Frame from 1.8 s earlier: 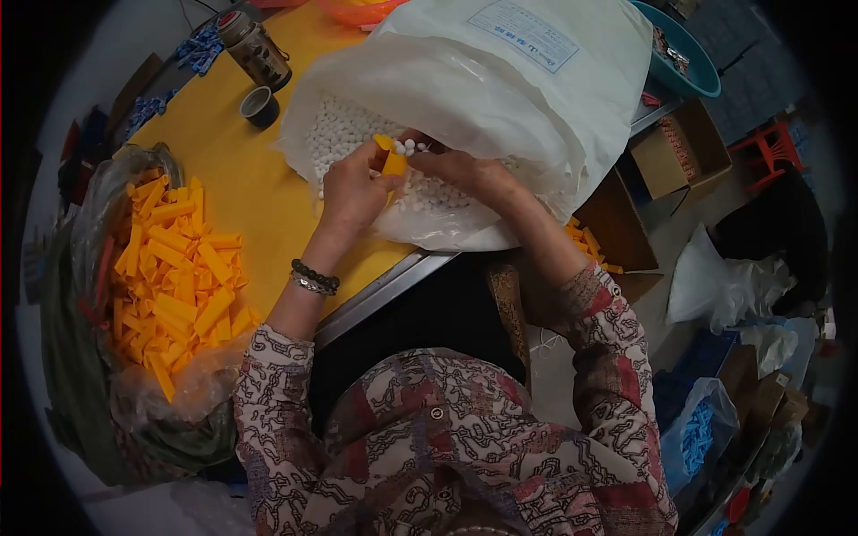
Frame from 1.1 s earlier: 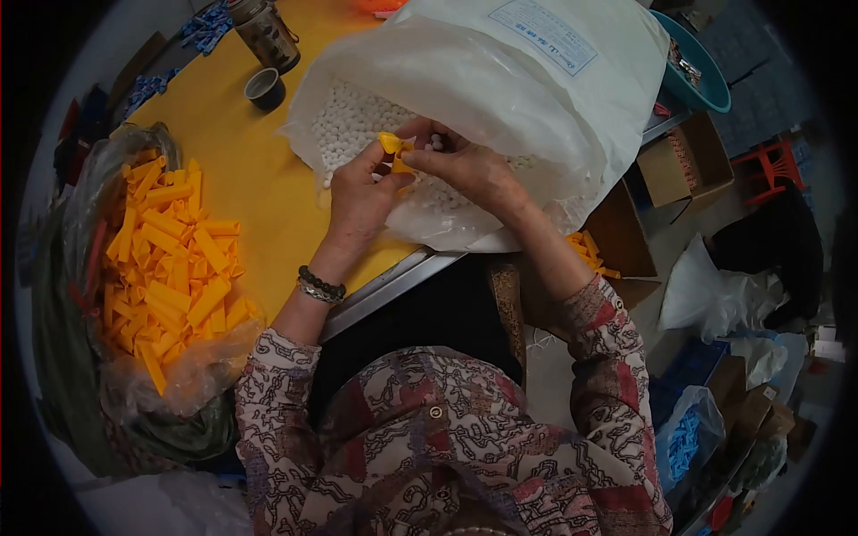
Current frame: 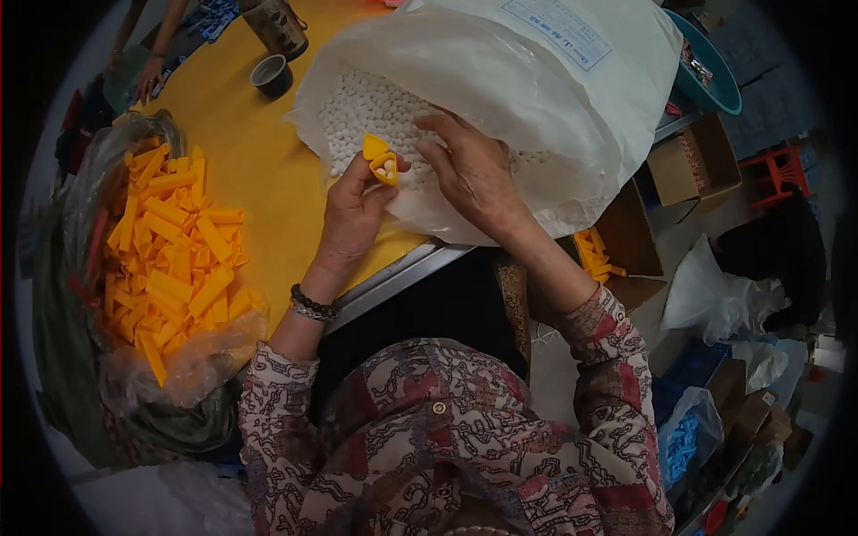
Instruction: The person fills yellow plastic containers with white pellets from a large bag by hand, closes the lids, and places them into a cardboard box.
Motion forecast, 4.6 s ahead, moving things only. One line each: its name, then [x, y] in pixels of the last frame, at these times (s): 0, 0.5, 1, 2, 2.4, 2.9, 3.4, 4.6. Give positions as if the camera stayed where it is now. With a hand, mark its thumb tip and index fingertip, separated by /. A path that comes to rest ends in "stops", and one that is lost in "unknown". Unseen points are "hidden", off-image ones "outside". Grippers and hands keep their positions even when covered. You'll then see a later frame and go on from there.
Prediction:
yellow plastic container: [383, 169] [393, 182] [403, 173] [557, 234] [585, 248] hidden hidden hidden
yellow plastic container: hidden hidden hidden [230, 220] [254, 203] [257, 196] [381, 168] [396, 160]
left hand: [395, 185]/[398, 156] [395, 193]/[411, 165] [412, 183]/[415, 156] [213, 216]/[222, 199] [284, 244]/[276, 236] [266, 210]/[241, 188] [381, 179]/[376, 157] [412, 170]/[407, 139]
right hand: [421, 148]/[426, 125] [416, 196]/[410, 164] [442, 189]/[433, 160] [628, 271]/[632, 262] [598, 253]/[600, 239] [526, 230]/[523, 214] [464, 167]/[467, 132] [413, 123]/[398, 121]

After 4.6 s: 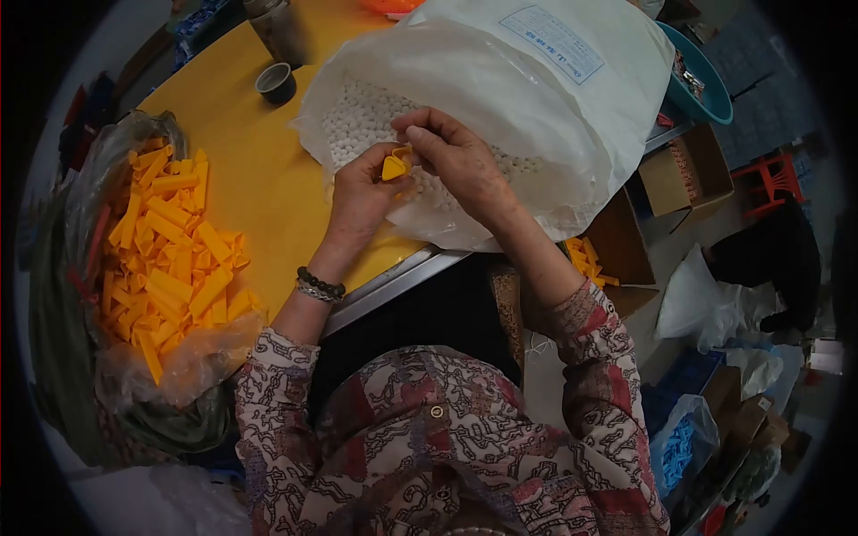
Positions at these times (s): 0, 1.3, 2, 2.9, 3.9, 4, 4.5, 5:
yellow plastic container: [395, 169] [404, 171] [403, 193] [405, 184] [398, 204] [403, 199] [443, 229] [611, 285]
left hand: [410, 178]/[406, 149] [408, 185]/[406, 152] [398, 198]/[409, 174] [397, 191]/[402, 160] [384, 190]/[410, 190] [392, 188]/[415, 187] [438, 226]/[439, 214] [203, 257]/[213, 232]
right hand: [413, 133]/[399, 131] [415, 138]/[397, 138] [410, 120]/[394, 108] [413, 127]/[394, 113] [430, 205]/[409, 187] [435, 202]/[413, 181] [463, 226]/[465, 211] [634, 273]/[637, 267]

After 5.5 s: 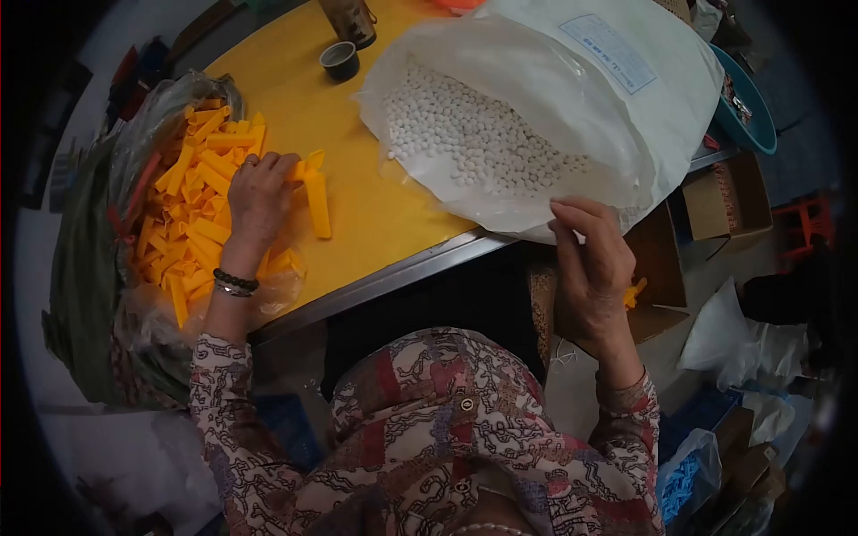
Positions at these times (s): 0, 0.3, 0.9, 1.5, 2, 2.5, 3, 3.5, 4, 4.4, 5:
yellow plastic container: [295, 170] [326, 172] [313, 154] [433, 147] [465, 139] [460, 138] [454, 140] [452, 140] [453, 153] [445, 152] [459, 155]
yellow plastic container: [318, 201] [363, 189] [363, 200] [349, 210] stops
handful of white pellets: hidden hidden hidden hidden [494, 135] [483, 115] [488, 117] [492, 123] hidden hidden hidden
left hand: [290, 184]/[294, 162] [322, 181]/[324, 159] [323, 169]/[312, 145] [436, 161]/[429, 139] [468, 153]/[461, 136] [470, 148]/[460, 130] [463, 152]/[459, 132] [459, 155]/[457, 129] [452, 169]/[457, 144] [450, 171]/[449, 144] [446, 163]/[463, 145]
right hand: [563, 226]/[561, 209] [404, 209]/[405, 170] [366, 213]/[373, 186] [516, 146]/[521, 107] [496, 145]/[495, 117] [483, 120]/[476, 112] [480, 131]/[473, 120] [486, 135]/[477, 125] [484, 132]/[479, 126] [485, 131]/[472, 141] [471, 147]/[460, 149]

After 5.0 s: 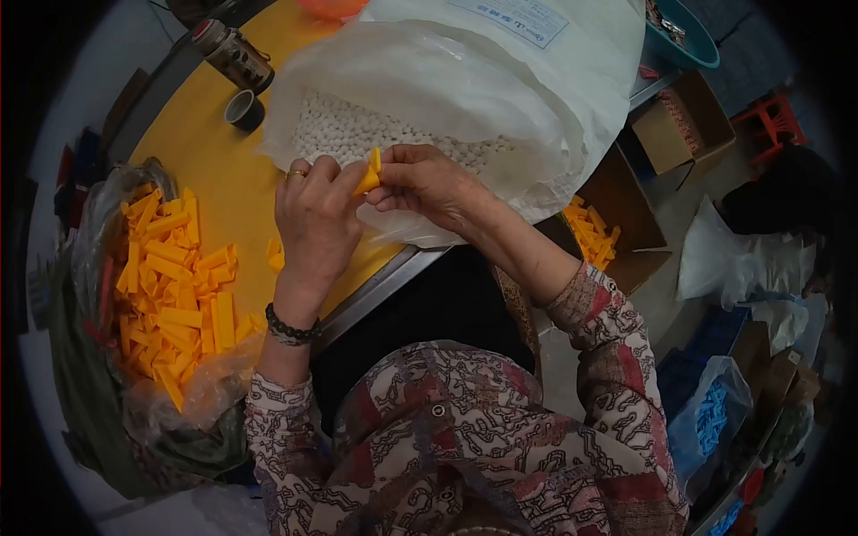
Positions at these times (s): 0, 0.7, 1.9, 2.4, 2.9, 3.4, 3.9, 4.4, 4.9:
yellow plastic container: [366, 178] [352, 189] [354, 203] [350, 208] [344, 199] [333, 203] [342, 204] [351, 211] [373, 225]
left hand: [355, 191]/[364, 169] [359, 196]/[353, 173] [364, 219]/[358, 180] [364, 224]/[359, 188] [355, 217]/[348, 189] [351, 218]/[343, 189] [352, 218]/[347, 186] [360, 221]/[355, 192] [380, 232]/[371, 203]
right hand: [375, 166]/[368, 170] [376, 168]/[372, 175] [371, 197]/[353, 181] [407, 161]/[405, 156] [377, 180]/[381, 165] [348, 194]/[334, 182] [357, 195]/[351, 179] [394, 213]/[367, 201] [390, 223]/[387, 192]

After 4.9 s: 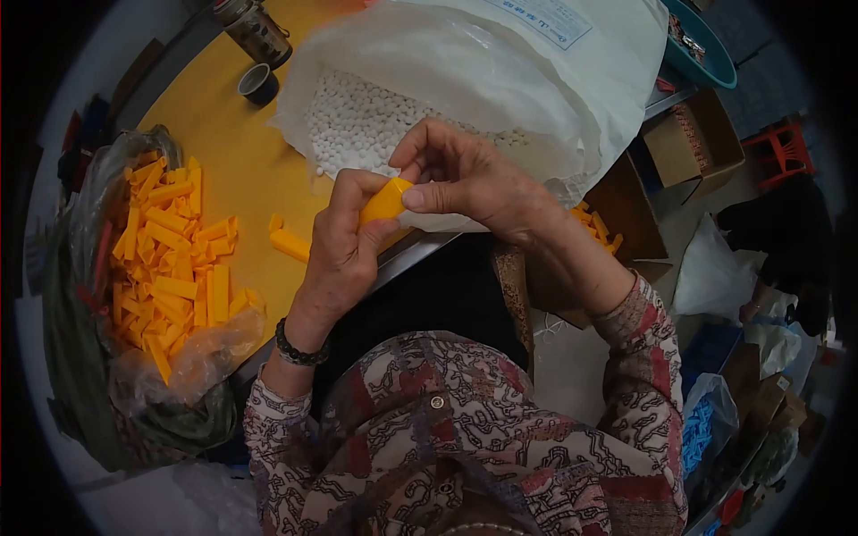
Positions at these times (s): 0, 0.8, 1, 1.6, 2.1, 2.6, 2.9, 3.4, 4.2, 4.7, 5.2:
yellow plastic container: [383, 204] [543, 252] [616, 233] hidden hidden hidden hidden hidden hidden hidden hidden
yellow plastic container: [291, 245] [291, 245] [287, 244] [310, 210] [334, 187] [380, 162] [390, 144] [389, 146] [385, 155] [374, 161] [373, 158]
handful of white pellets: hidden hidden hidden hidden hidden hidden [415, 132] [407, 115] [405, 121] [406, 129] [391, 143]
left hand: [389, 212]/[384, 182] [312, 249]/[298, 228] [289, 245]/[271, 233] [326, 213]/[301, 186] [347, 202]/[330, 174] [368, 172]/[375, 152] [385, 155]/[382, 137] [397, 163]/[388, 135] [392, 169]/[382, 140] [384, 176]/[380, 146] [380, 178]/[380, 143]
right hand: [402, 202]/[401, 172] [566, 247]/[567, 226] [620, 234]/[630, 224] [566, 253]/[567, 240] [447, 171]/[440, 156] [433, 146]/[428, 120] [419, 147]/[414, 125] [388, 127]/[389, 123] [388, 137]/[387, 124] [392, 142]/[392, 134] [373, 158]/[368, 141]

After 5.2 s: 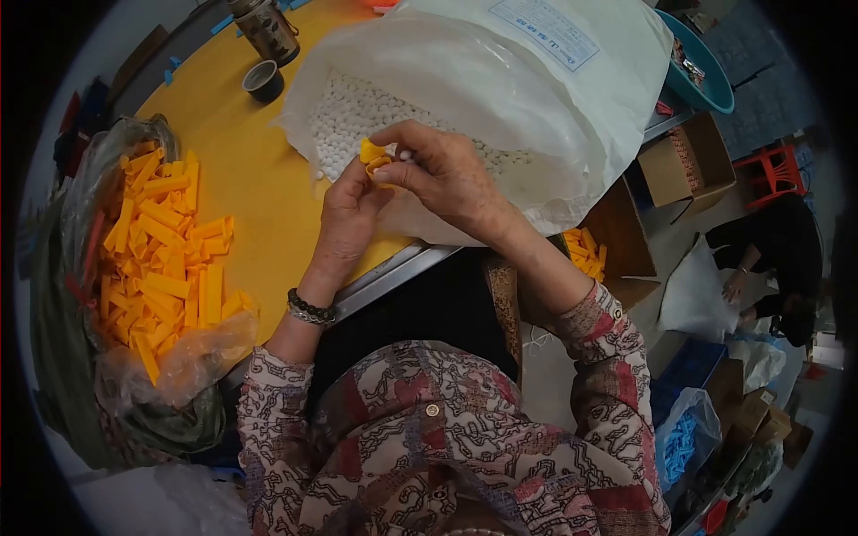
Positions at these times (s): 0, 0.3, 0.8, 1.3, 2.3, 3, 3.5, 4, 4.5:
yellow plastic container: [378, 166] [373, 176] [385, 187] [378, 192] [366, 188] [371, 198] [401, 212] [406, 219] [596, 247]
handful of white pellets: [404, 154] [422, 148] hidden hidden hidden hidden hidden hidden hidden
left hand: [386, 187]/[389, 152] [384, 192]/[387, 160] [389, 206]/[398, 177] [381, 213]/[389, 178] [370, 208]/[373, 175] [379, 214]/[382, 180] [404, 221]/[394, 193] [417, 224]/[404, 200] [263, 268]/[252, 238]
right hand: [384, 168]/[380, 150] [403, 160]/[404, 144] [400, 162]/[386, 158] [402, 189]/[391, 174] [390, 175]/[386, 157] [412, 206]/[392, 183] [423, 177]/[412, 177] [431, 215]/[426, 196] [624, 239]/[622, 235]

